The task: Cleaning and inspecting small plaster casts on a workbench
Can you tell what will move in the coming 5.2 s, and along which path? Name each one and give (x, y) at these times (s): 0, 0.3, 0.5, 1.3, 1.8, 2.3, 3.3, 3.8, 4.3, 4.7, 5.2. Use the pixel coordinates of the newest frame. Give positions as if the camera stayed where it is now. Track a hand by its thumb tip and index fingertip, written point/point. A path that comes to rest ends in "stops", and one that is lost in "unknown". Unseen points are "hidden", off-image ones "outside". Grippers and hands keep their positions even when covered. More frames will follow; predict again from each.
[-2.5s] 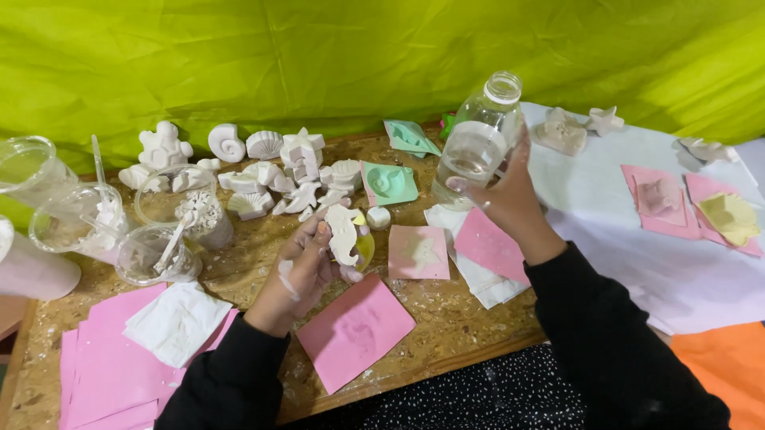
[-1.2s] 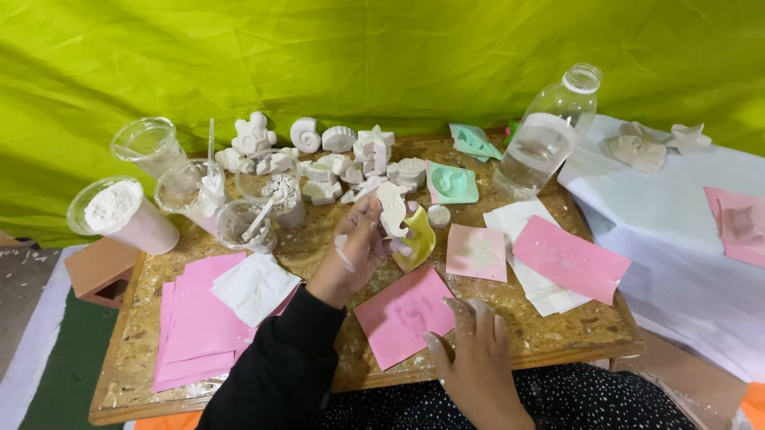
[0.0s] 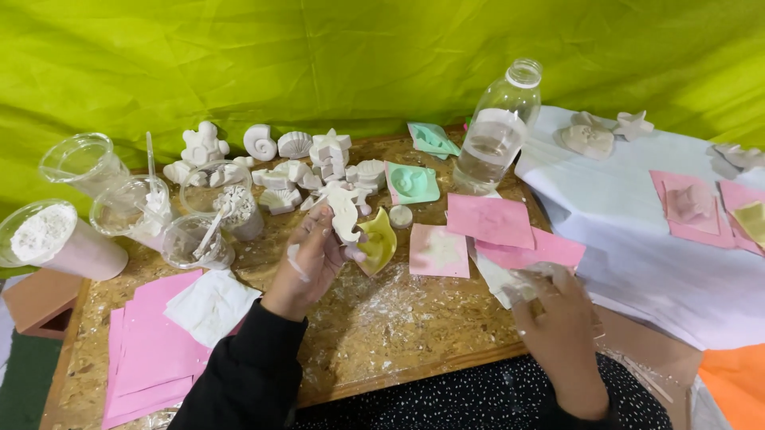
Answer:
white plaster seahorse cast: (344, 215) (347, 216) (348, 215) (356, 218) (357, 219) (349, 219) (382, 290) (381, 289) (380, 288) (383, 278) (383, 280)
long pink sheet: (538, 252) (538, 252) (538, 252) (509, 287) (494, 316) (460, 334) (506, 310) (523, 287) stops
white paper towel: (512, 279) (505, 277) (507, 277) (489, 323) (440, 322) (355, 335) (358, 354) stops
thin plaster-coated stick: hidden hidden hidden hidden hidden hidden (431, 314) (431, 314) (422, 316) (415, 318) (406, 319)
left hand: (329, 213)/(350, 202) (333, 215)/(353, 204) (334, 214)/(352, 208) (341, 216)/(361, 206) (342, 216)/(359, 211) (333, 215)/(354, 211) (380, 273)/(399, 282) (376, 275)/(397, 271) (374, 275)/(401, 272) (374, 265)/(396, 254) (373, 268)/(396, 256)
right hand: (511, 292)/(516, 272) (496, 290)/(503, 284) (514, 298)/(519, 288) (480, 342)/(484, 317) (422, 335)/(419, 316) (376, 359)/(356, 328) (540, 307)/(545, 283) (458, 311)/(468, 296) (453, 292)/(456, 283) (434, 307)/(437, 298) (436, 313)/(416, 307)

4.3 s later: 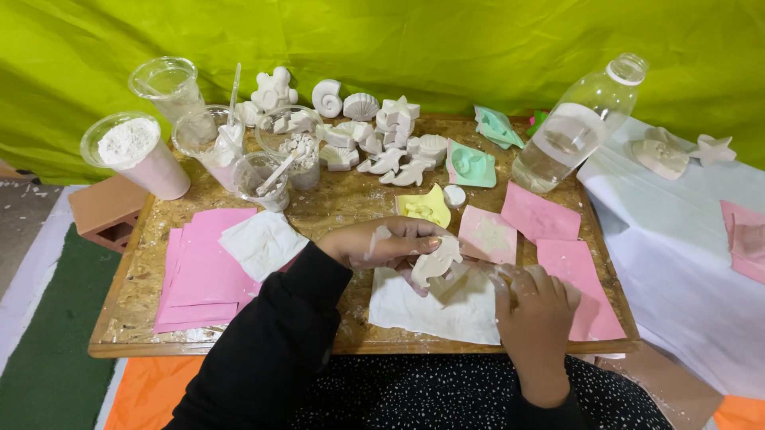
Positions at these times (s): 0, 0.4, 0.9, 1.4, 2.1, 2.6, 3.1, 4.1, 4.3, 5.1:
white plaster seahorse cast: (438, 260) (441, 251) (441, 253) (444, 257) (451, 267) (450, 266) (451, 271) (441, 284) stops
thin plaster-coated stick: (467, 297) (460, 297) (451, 297) (494, 282) (489, 284) (488, 285) (469, 306) (476, 299) (476, 306) (470, 311)
left hand: (437, 246)/(459, 250) (437, 237)/(456, 231) (436, 239)/(456, 234) (439, 242)/(461, 241) (447, 258)/(473, 249) (444, 255)/(472, 247) (445, 258)/(481, 256) (439, 270)/(468, 267) (440, 280)/(470, 271) (428, 301)/(473, 272)
right hand: (499, 281)/(504, 273) (474, 293)/(478, 285) (476, 299)/(456, 289) (499, 291)/(502, 281) (495, 294)/(498, 285) (494, 295)/(494, 287) (462, 314)/(466, 298) (472, 307)/(477, 289) (465, 310)/(469, 295) (463, 314)/(460, 299)

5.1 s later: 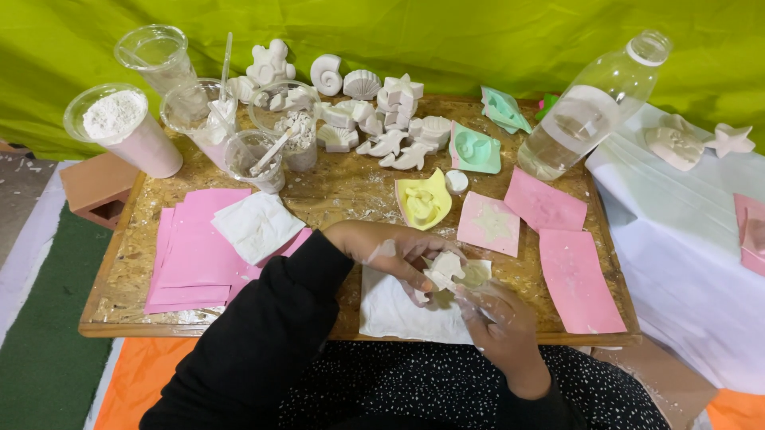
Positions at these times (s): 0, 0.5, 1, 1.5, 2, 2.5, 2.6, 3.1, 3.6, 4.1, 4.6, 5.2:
white plaster seahorse cast: (442, 274) (442, 272) (434, 281) (432, 289) (432, 292) (440, 275) (442, 270) (443, 266) (446, 257) stops
left hand: (428, 291)/(475, 262) (427, 291)/(471, 267) (420, 295)/(462, 275) (418, 298)/(454, 288) (416, 304)/(447, 298) (425, 294)/(459, 275) (428, 290)/(466, 270) (430, 285)/(468, 265) (437, 275)/(471, 248) stops

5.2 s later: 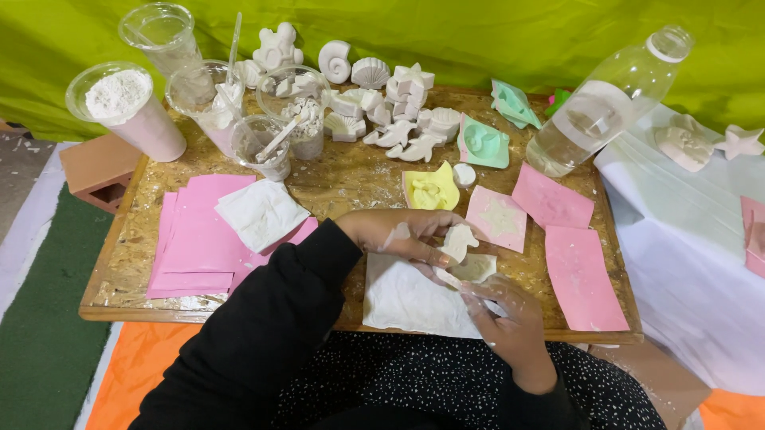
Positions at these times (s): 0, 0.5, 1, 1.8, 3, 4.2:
white plaster seahorse cast: (455, 248) (454, 265) (455, 268) (454, 264) stops
thin plaster-coated stick: (471, 291) (474, 296) (488, 290) (528, 284) (483, 291) (484, 290)
left hand: (447, 266)/(481, 241) (434, 294)/(486, 258) (436, 298)/(480, 270) (434, 293)/(485, 260) (432, 293)/(483, 261) (431, 289)/(484, 252)
right hand: (467, 297)/(467, 287) (464, 299)/(465, 287) (474, 286)/(476, 277) (538, 278)/(529, 262) (469, 288)/(467, 276) (474, 288)/(477, 281)

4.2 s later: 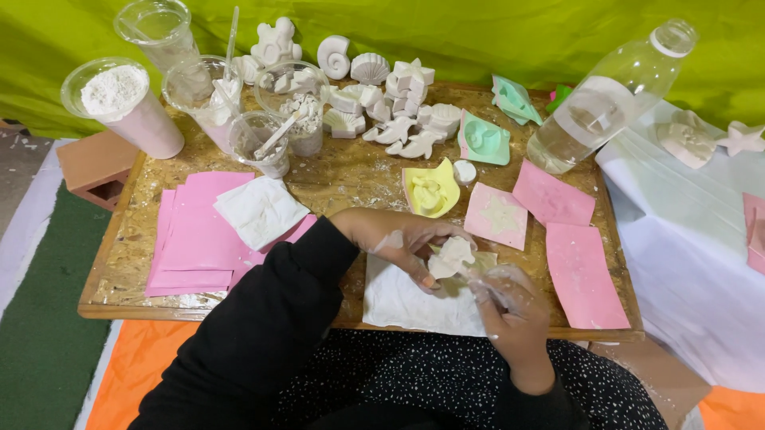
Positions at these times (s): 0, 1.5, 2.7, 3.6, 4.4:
white plaster seahorse cast: (451, 258) (430, 159) (436, 148) (442, 152) (448, 163)
white paper towel: (426, 296) (414, 263) (418, 255) stops
thin plaster-coated stick: (484, 288) hidden (458, 171) (464, 171) (469, 168)
left hand: (430, 286)/(484, 249) (431, 197)/(442, 115) (417, 160)/(439, 120) (416, 157)/(441, 124) (425, 169)/(448, 130)
right hand: (474, 286)/(476, 279) (454, 272)/(450, 267) (465, 177)/(453, 168) (469, 175)/(462, 169) (473, 171)/(474, 167)

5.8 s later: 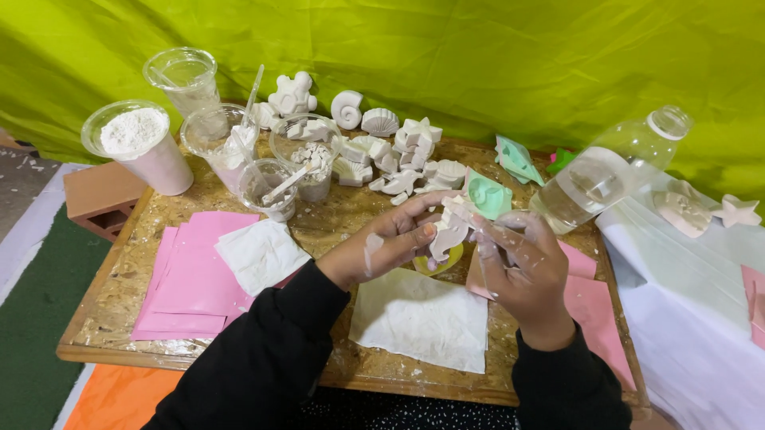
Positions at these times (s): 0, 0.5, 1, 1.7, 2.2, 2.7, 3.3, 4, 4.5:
white plaster seahorse cast: (451, 226) (451, 221) (445, 217) (448, 224) (456, 230) (449, 224) (449, 224) (439, 210) (438, 207)
thin plaster-coated stick: (473, 223) (483, 245) (479, 239) (467, 239) (489, 245) (472, 233) (485, 230) (471, 224) (477, 222)
left hand: (429, 229)/(454, 196) (427, 224)/(453, 192) (421, 216)/(448, 186) (421, 220)/(452, 185) (435, 241)/(459, 192) (420, 225)/(448, 195) (422, 219)/(455, 195) (414, 203)/(440, 178) (411, 205)/(435, 184)
right hand: (482, 230)/(480, 221) (475, 234)/(471, 231) (480, 238)/(478, 236) (488, 247)/(488, 246) (501, 251)/(508, 248) (482, 238)/(482, 233) (487, 232)/(489, 230) (480, 233)/(477, 226) (480, 226)/(480, 219)

